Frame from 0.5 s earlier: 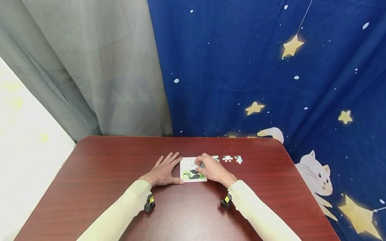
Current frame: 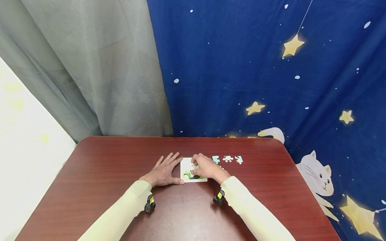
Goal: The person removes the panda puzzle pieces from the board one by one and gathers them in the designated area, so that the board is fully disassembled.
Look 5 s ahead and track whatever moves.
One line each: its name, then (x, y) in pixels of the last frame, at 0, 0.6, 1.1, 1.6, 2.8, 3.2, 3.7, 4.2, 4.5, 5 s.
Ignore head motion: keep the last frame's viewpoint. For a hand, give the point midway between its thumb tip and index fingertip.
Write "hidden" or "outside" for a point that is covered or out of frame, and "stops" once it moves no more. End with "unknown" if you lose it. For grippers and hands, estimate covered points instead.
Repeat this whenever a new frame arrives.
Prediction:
white and black panda face puzzle piece: (192, 169) (193, 168) (194, 167) (194, 167) (201, 169) (212, 169) (222, 168) (230, 169) stops
right hand: (188, 169) (189, 170) (189, 169) (189, 168) (198, 166) (208, 167) (220, 166) (227, 167) stops

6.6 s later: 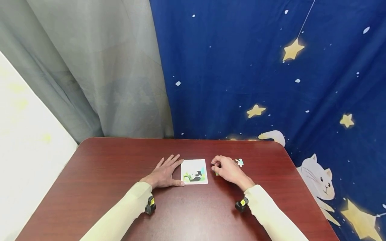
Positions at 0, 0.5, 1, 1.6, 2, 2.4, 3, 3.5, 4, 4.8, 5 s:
blue and black edge puzzle piece: (202, 171) (202, 171) (202, 171) (202, 170) (202, 170) (203, 170) (204, 170) (211, 171) (228, 170) (243, 171) (244, 171)
right hand: (209, 167) (201, 170) (198, 171) (198, 171) (198, 172) (198, 173) (200, 174) (206, 173) (221, 173) (241, 171) (241, 172)

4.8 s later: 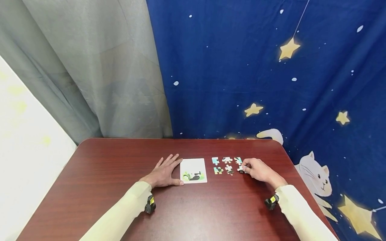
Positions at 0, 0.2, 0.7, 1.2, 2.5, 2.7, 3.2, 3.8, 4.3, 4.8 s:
right hand: (240, 170) (240, 171) (239, 170) (234, 168) (192, 170) (188, 173) (183, 175) (182, 175) (182, 172) (184, 172)

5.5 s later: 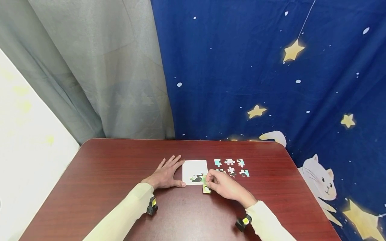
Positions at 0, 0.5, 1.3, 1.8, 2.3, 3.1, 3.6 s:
yellow-green corner puzzle piece: (207, 189) (221, 191) (223, 187) stops
right hand: (204, 185) (218, 187) (221, 181) (219, 177) (206, 175) (195, 177) (195, 180)

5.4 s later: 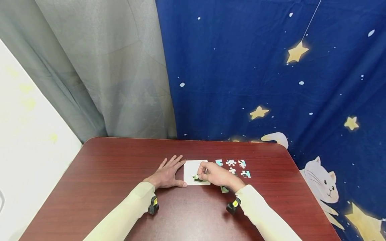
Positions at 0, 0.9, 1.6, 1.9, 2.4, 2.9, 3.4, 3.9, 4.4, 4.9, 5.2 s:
black panda body puzzle piece: (198, 179) (216, 181) (232, 187) (237, 187) stops
right hand: (196, 177) (215, 182) (232, 188) (237, 187) (237, 186) (236, 185) (228, 182) (210, 177) (201, 174) (198, 177) (199, 180)

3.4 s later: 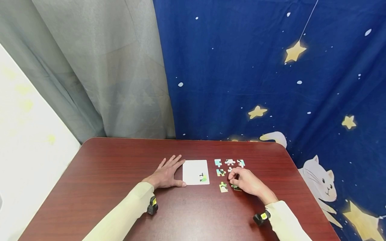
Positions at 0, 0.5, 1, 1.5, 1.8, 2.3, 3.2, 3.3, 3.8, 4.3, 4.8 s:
green and black corner puzzle piece: (204, 178) (204, 178) (204, 178) (204, 178) (204, 178) (204, 177) (205, 176) (206, 176) (216, 178) (230, 179) (244, 182)
right hand: (227, 182) (209, 177) (200, 174) (197, 177) (198, 179) (198, 178) (201, 172) (202, 172) (212, 174) (227, 175) (241, 178)

